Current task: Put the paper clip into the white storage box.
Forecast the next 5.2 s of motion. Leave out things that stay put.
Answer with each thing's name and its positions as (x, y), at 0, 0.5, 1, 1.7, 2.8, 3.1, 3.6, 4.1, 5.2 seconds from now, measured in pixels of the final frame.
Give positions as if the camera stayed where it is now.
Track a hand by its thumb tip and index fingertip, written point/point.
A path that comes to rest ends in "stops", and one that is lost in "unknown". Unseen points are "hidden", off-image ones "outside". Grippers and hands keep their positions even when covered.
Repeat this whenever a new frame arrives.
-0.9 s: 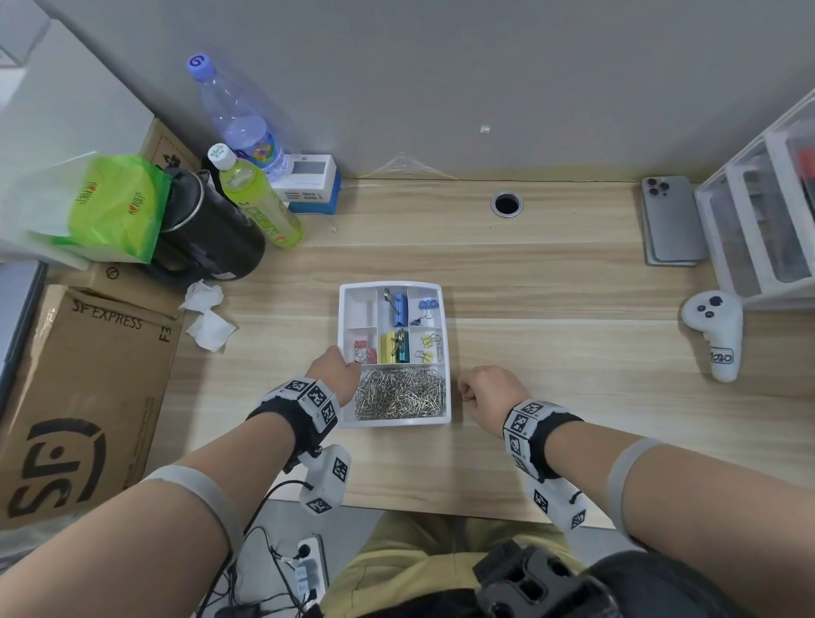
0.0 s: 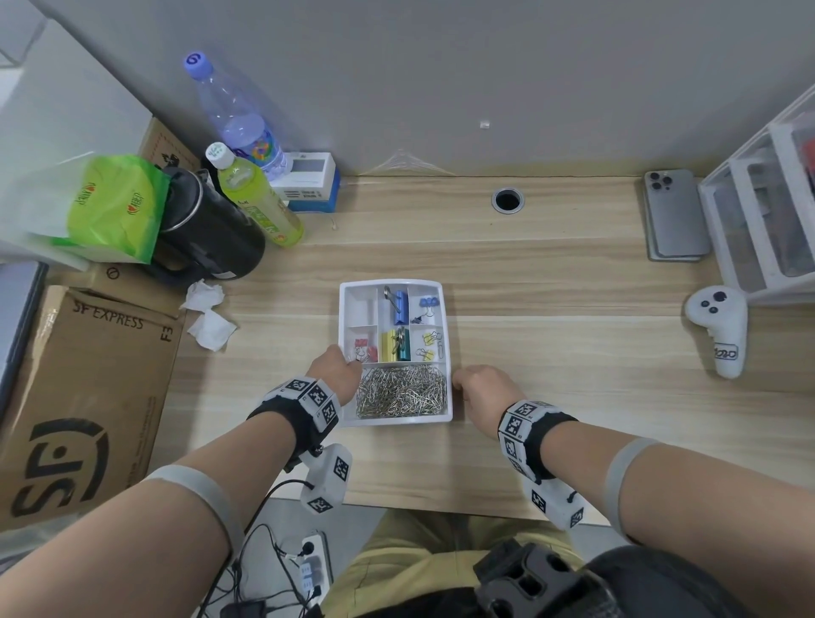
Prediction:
white compartment storage box: (395, 352) (395, 352) (395, 352) (395, 352) (405, 349) (424, 357) (430, 344) (438, 304) (434, 196)
left hand: (352, 359)/(340, 365) (352, 359)/(341, 365) (352, 359)/(342, 365) (352, 359)/(343, 365) (362, 358)/(354, 357) (379, 355)/(378, 350) (387, 333)/(385, 336) (378, 286)/(355, 282) (392, 254)/(371, 227)
right hand: (483, 398)/(462, 393) (480, 399)/(462, 394) (480, 397)/(458, 387) (442, 395)/(428, 379) (482, 360)/(473, 358) (473, 346)/(474, 358) (493, 345)/(486, 303) (485, 334)/(499, 321) (494, 260)/(485, 235)

